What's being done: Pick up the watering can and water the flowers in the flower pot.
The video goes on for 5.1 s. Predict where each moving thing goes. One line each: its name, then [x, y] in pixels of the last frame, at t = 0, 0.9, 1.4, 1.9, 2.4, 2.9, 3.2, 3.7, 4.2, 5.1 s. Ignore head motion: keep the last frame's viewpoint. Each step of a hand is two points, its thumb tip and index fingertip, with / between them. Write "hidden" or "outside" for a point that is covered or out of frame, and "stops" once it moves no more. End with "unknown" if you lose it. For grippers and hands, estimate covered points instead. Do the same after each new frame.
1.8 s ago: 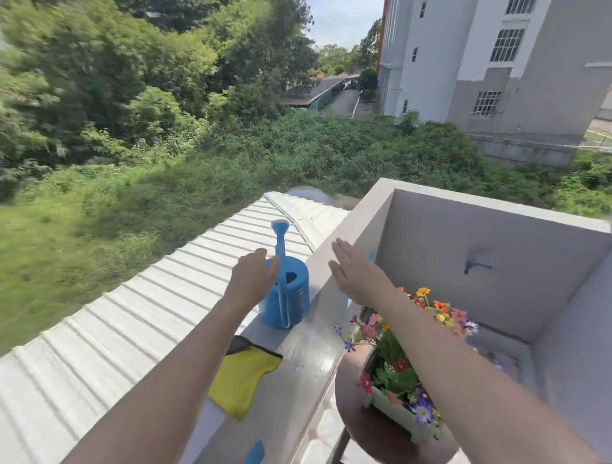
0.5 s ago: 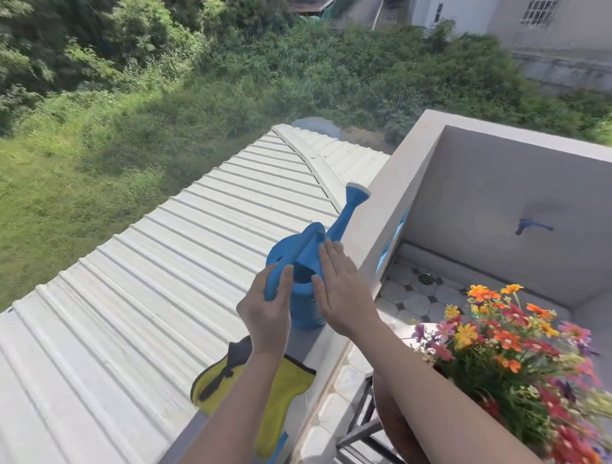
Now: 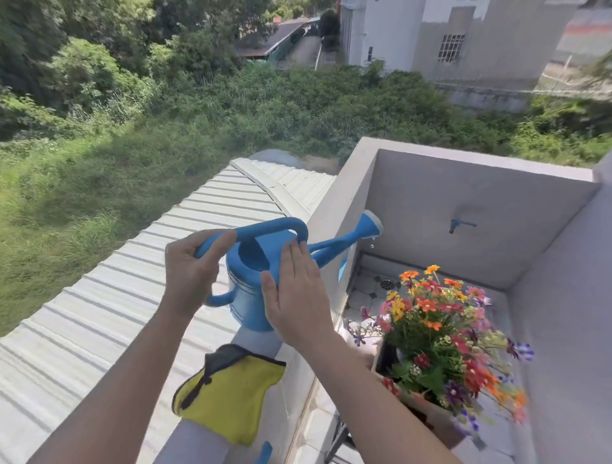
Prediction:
blue watering can: [256, 279] [281, 300] [250, 320] [254, 287] [253, 294] [251, 270] [279, 281] [267, 281] [286, 280] [294, 298]
left hand: [232, 231]/[235, 239] [331, 227]/[325, 231] [314, 264]/[301, 247] [313, 207]/[300, 209] [324, 208]/[305, 208] [323, 188]/[308, 195] [357, 202]/[341, 208] [367, 219]/[339, 215] [383, 217]/[363, 216] [400, 232]/[371, 229]
right hand: [266, 271]/[287, 241] [301, 284]/[332, 264] [266, 299]/[302, 280] [283, 266]/[315, 249] [285, 266]/[316, 248] [285, 250]/[312, 235] [293, 269]/[338, 244] [266, 285]/[324, 246] [283, 281]/[345, 247] [290, 294]/[348, 254]

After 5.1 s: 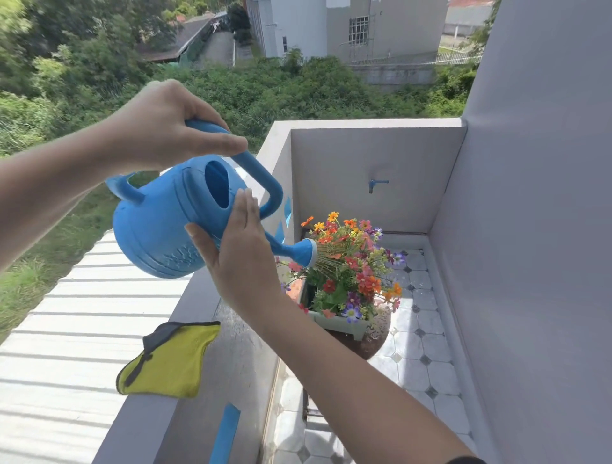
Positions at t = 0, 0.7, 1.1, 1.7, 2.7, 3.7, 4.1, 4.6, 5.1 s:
blue watering can: [176, 216] [187, 188] [167, 196] [144, 201] [126, 225] [195, 271] [184, 266] [185, 268] [191, 260]
left hand: [249, 144]/[236, 153] [260, 108]/[240, 120] [242, 113]/[225, 127] [225, 112]/[209, 127] [211, 127]/[197, 144] [158, 183]/[162, 202] [133, 219]/[140, 251] [155, 251]/[159, 265] [172, 250]/[174, 260]
right hand: [189, 229]/[241, 192] [207, 195]/[250, 167] [185, 203]/[232, 171] [166, 209]/[217, 175] [145, 224]/[202, 189] [192, 265]/[207, 224] [190, 242]/[195, 216] [193, 251]/[193, 231] [205, 247]/[203, 228]

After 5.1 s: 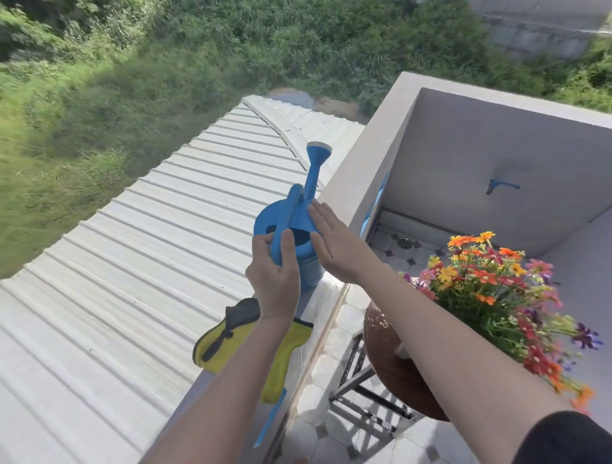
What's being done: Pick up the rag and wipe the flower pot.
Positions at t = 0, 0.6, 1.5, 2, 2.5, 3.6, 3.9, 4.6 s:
blue watering can: [291, 239] [302, 243] stops
yellow and black rag: [253, 344] [261, 349] [312, 413] outside [422, 391] [454, 316] [474, 337] [478, 343]
pale green flower pot with colorful flowers: [473, 322] [473, 322] [473, 322] [473, 322] [471, 325] [485, 310] [480, 307] [475, 302]
left hand: [283, 231]/[282, 243] [255, 295]/[235, 308] [322, 367]/[327, 318] [437, 460]/[418, 409] [385, 360]/[391, 350] [440, 318]/[436, 299] [446, 337]/[453, 321] [461, 357]/[475, 342]
right hand: [313, 231]/[313, 204] [306, 312]/[324, 295] [355, 306]/[355, 304] [491, 434]/[484, 420] [479, 381]/[474, 361] [498, 306]/[509, 318] [495, 301]/[510, 316] [486, 295]/[506, 313]

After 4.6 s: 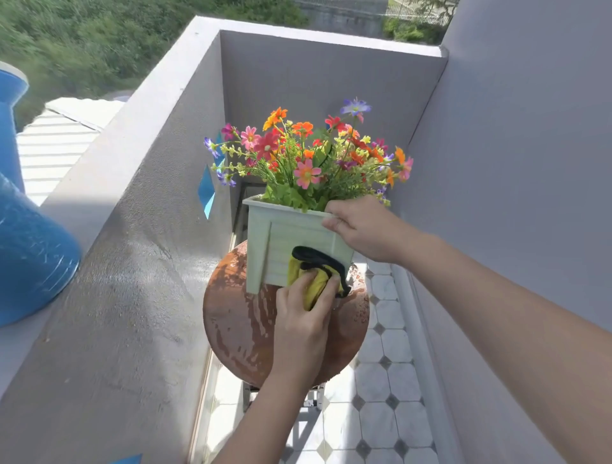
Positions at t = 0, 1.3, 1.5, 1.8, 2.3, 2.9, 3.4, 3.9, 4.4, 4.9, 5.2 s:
yellow and black rag: [317, 273] [246, 251] [249, 245] [257, 258] [284, 224] [293, 218] [278, 239] [293, 226] [321, 235] [310, 230] [294, 217]
pale green flower pot with colorful flowers: [304, 226] [300, 225] [303, 224] [311, 226] [315, 226] [326, 230] [332, 228] [337, 228] [337, 221] stops
left hand: [325, 298]/[332, 276] [240, 186]/[253, 209] [263, 198]/[252, 207] [264, 214]/[246, 217] [294, 226]/[296, 209] [311, 214]/[303, 192] [291, 230]/[290, 224] [312, 233]/[304, 215] [336, 260]/[344, 230] [322, 234]/[306, 202] [289, 195]/[285, 185]
right hand: [323, 218]/[345, 229] [327, 220]/[343, 230] [329, 219]/[343, 231] [297, 231]/[306, 221] [336, 217]/[343, 241] [364, 221]/[375, 247] [367, 218]/[376, 245] [367, 218]/[377, 243] [361, 215]/[372, 241] [357, 216]/[368, 239] [364, 213]/[377, 237]

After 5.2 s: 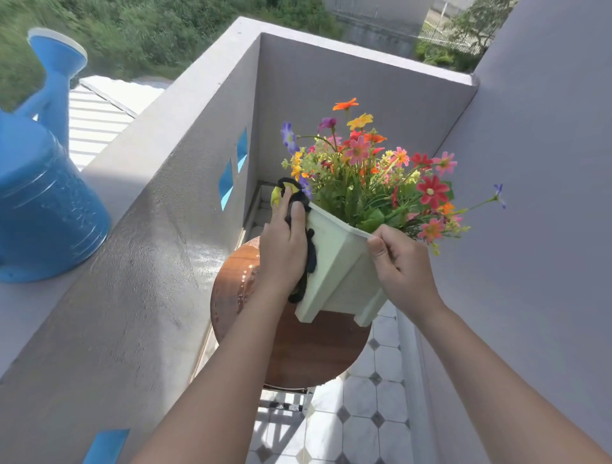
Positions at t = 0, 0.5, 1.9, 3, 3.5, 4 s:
yellow and black rag: [299, 225] [264, 253] [284, 232] [288, 242] [290, 236] [253, 270]
pale green flower pot with colorful flowers: [347, 237] [333, 249] [344, 258] [348, 245] [344, 245] [333, 259]
left hand: [298, 202]/[296, 191] [292, 200]/[282, 219] [289, 209]/[302, 220] [295, 240]/[306, 253] [290, 232]/[291, 239] [291, 202]/[288, 217]
right hand: [372, 231]/[381, 257] [378, 243]/[367, 262] [380, 256]/[381, 280] [381, 245]/[390, 268] [374, 247]/[381, 271] [381, 253]/[387, 269]

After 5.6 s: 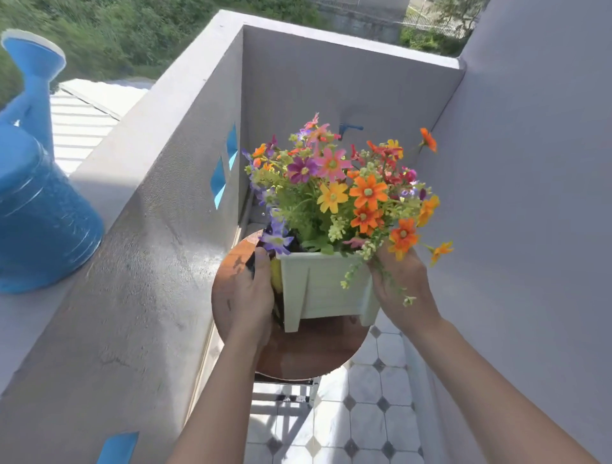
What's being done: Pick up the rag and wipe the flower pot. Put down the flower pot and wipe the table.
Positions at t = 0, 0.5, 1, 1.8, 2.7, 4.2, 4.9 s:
yellow and black rag: [271, 273] [267, 282] [262, 293] [286, 227] [308, 176] [303, 332] [334, 298]
pale green flower pot with colorful flowers: [330, 249] [329, 257] [328, 265] [362, 254] [492, 161] [447, 224] [428, 220]

